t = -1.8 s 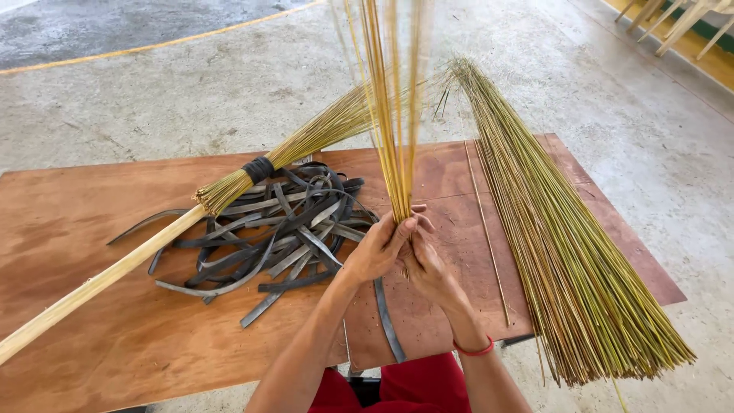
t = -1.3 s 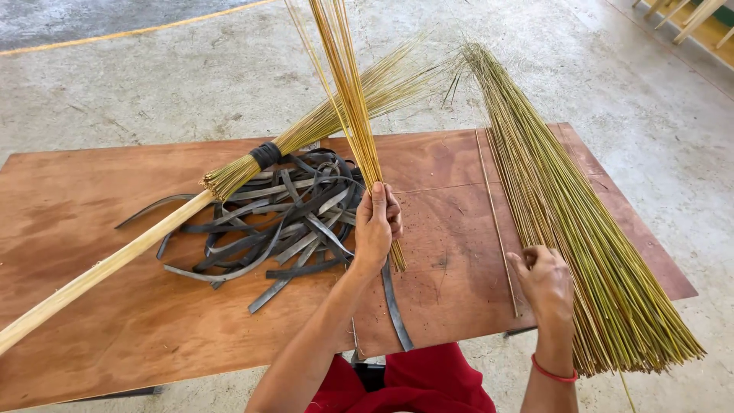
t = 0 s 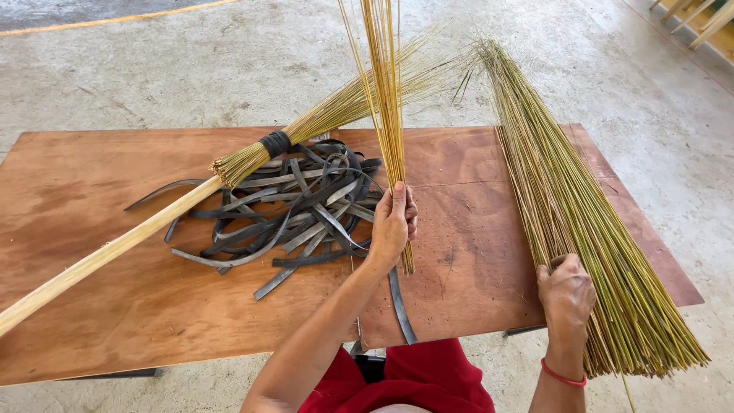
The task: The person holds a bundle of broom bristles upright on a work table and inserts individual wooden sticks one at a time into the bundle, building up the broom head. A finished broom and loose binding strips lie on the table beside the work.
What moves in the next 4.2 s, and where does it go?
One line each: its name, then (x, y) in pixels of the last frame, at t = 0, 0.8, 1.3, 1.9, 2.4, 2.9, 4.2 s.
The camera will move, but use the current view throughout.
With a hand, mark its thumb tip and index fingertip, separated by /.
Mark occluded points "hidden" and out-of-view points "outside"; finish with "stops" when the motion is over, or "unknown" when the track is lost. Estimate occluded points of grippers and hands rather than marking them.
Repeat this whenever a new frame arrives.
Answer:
large bundle of broom sticks: (390, 132) (402, 134) (401, 134) (416, 139) (417, 142) (436, 141) (402, 131)
small bunch of broom sticks: (539, 195) (718, 252) (516, 130) (470, 136) (468, 141) (473, 138) (494, 133)
left hand: (399, 185)/(410, 202) (405, 186)/(414, 206) (416, 188)/(416, 205) (442, 207)/(436, 205) (443, 213)/(431, 204) (442, 212)/(439, 207) (419, 195)/(416, 198)
right hand: (542, 268)/(558, 267) (707, 268)/(682, 271) (496, 194)/(481, 195) (458, 178)/(451, 178) (457, 179)/(449, 178) (465, 176)/(447, 169) (426, 201)/(414, 210)

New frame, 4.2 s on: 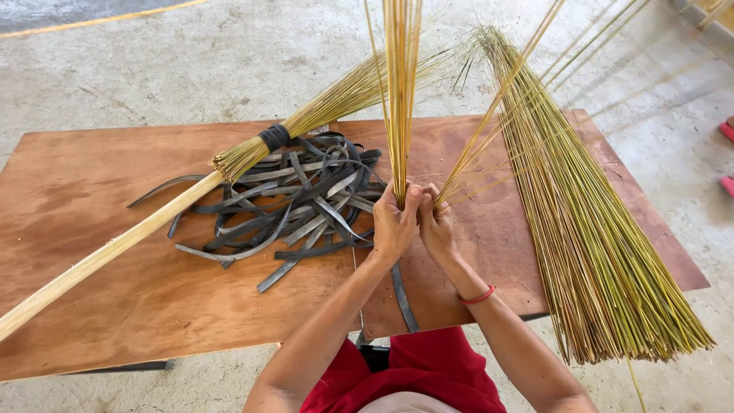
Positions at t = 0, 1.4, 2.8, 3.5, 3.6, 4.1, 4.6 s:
large bundle of broom sticks: (399, 120) (483, 110) (497, 108) (483, 105) (478, 102) (473, 94) (466, 97)
left hand: (418, 186)/(415, 189) (449, 210)/(442, 211) (433, 244)/(414, 193) (435, 226)/(431, 230) (435, 226)/(431, 229) (443, 223)/(435, 220) (445, 210)/(441, 218)
right hand: (425, 192)/(413, 202) (429, 187)/(434, 147) (433, 162)/(433, 188) (422, 173)/(429, 193) (422, 174)/(430, 200) (418, 168)/(428, 192) (416, 187)/(427, 207)

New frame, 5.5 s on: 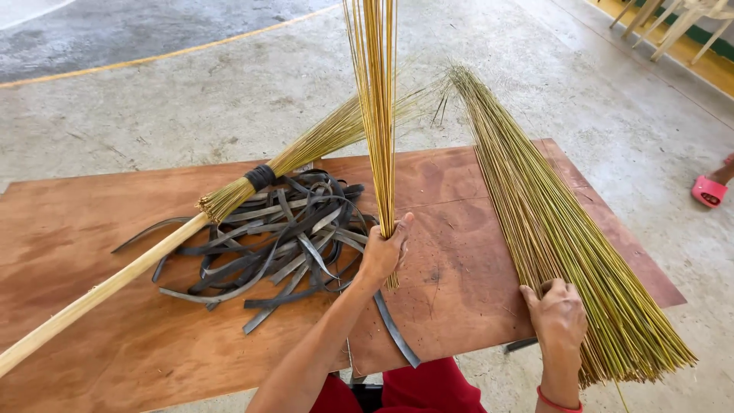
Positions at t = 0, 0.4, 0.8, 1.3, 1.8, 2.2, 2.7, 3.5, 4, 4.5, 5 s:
large bundle of broom sticks: (380, 140) (383, 144) (392, 145) (402, 146) (407, 145) (434, 138) (425, 146) (414, 142) (469, 142) (464, 141) (451, 136)
small bunch of broom sticks: hidden hidden (525, 219) (589, 197) (519, 153) (447, 149) hidden hidden hidden hidden hidden
left hand: (410, 217)/(402, 245) (410, 215)/(401, 245) (413, 217)/(403, 245) (427, 226)/(431, 245) (422, 226)/(429, 238) (432, 239)/(434, 229) (429, 234)/(439, 235) (432, 237)/(426, 257) (435, 251)/(437, 254) (430, 257)/(426, 263) (427, 255)/(420, 262)
right hand: (522, 287)/(548, 289) (542, 279)/(555, 284) (543, 278)/(550, 288) (542, 260)/(529, 267) (459, 232)/(447, 232) (416, 254)/(413, 246) (413, 266)/(417, 244) (397, 284)/(407, 242) (407, 241)/(412, 208) (400, 213)/(402, 228) (397, 202)/(406, 229)

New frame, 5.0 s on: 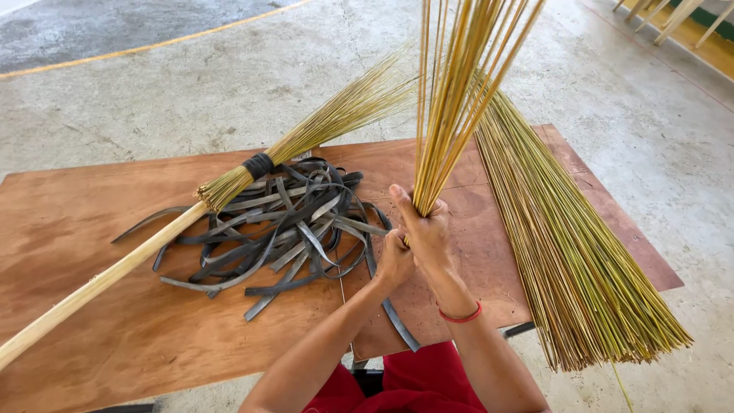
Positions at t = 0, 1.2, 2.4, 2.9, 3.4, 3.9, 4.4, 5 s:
large bundle of broom sticks: (450, 124) (387, 137) (407, 140) stops
small bunch of broom sticks: hidden hidden (559, 214) (708, 203) (564, 176) (611, 198) (649, 196) (520, 187)
left hand: (427, 245)/(420, 252) (421, 215)/(405, 240) (424, 215)/(408, 245) (421, 214)/(404, 243) (421, 214)/(409, 243) stops
right hand: (396, 192)/(406, 218) (544, 270)/(565, 274) (592, 268)/(601, 274) (706, 307)/(697, 308) (572, 234)/(571, 233) (589, 257)/(608, 266) (595, 248)/(604, 254) (531, 232)/(551, 239)

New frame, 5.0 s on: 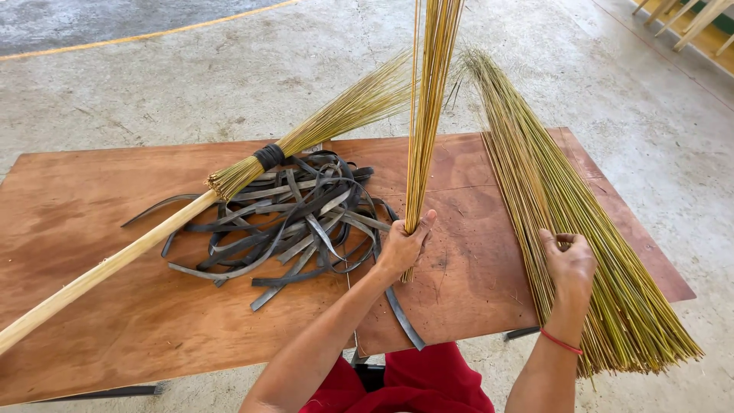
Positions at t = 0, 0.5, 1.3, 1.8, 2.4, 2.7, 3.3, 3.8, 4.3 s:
large bundle of broom sticks: (422, 138) (422, 136) (434, 129) (433, 129) (456, 124) (532, 112) (483, 111) (477, 116) (458, 112)
small bunch of broom sticks: (533, 189) (625, 146) (556, 140) (518, 135) (471, 150) hidden hidden hidden hidden
left hand: (433, 215)/(423, 242) (431, 211)/(420, 241) (430, 210)/(423, 241) (439, 226)/(428, 229) (441, 240)/(427, 243) (446, 243)/(434, 242) (427, 234)/(420, 232) (433, 234)/(425, 233) (423, 231)/(427, 225)
right hand: (542, 236)/(563, 244) (574, 188)/(570, 185) (453, 183)/(444, 197) (446, 190)/(430, 182) (424, 205)/(422, 203) (428, 185)/(433, 204) (401, 194)/(413, 215) (407, 188)/(414, 204) (392, 201)/(405, 221)

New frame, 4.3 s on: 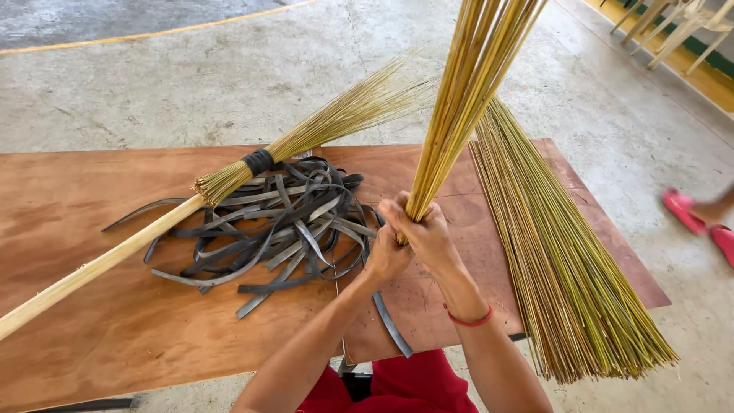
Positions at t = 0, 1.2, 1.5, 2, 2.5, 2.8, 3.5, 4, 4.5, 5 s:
large bundle of broom sticks: (453, 120) (438, 127) (432, 129) (431, 129) (432, 129) (433, 129) (429, 129) (421, 130) (428, 131) (489, 125)
small bunch of broom sticks: hidden hidden hidden (534, 220) (569, 232) (651, 216) (503, 134) (491, 133) (472, 146) hidden
left hand: (416, 237)/(420, 230) (426, 221)/(404, 249) (424, 220)/(402, 247) (425, 222)/(403, 248) (424, 220)/(402, 247) (423, 219)/(404, 248) (419, 213)/(424, 228) (416, 211)/(422, 215) (422, 221)/(422, 238) (434, 243)/(425, 245)
right hand: (387, 206)/(399, 226) (539, 276)/(558, 280) (539, 273)/(554, 278) (557, 273)/(565, 280) (579, 279)/(583, 283) (608, 259)/(602, 256) (438, 217)/(435, 208) (429, 217)/(431, 208) (430, 221)/(422, 205) (410, 187)/(416, 209)

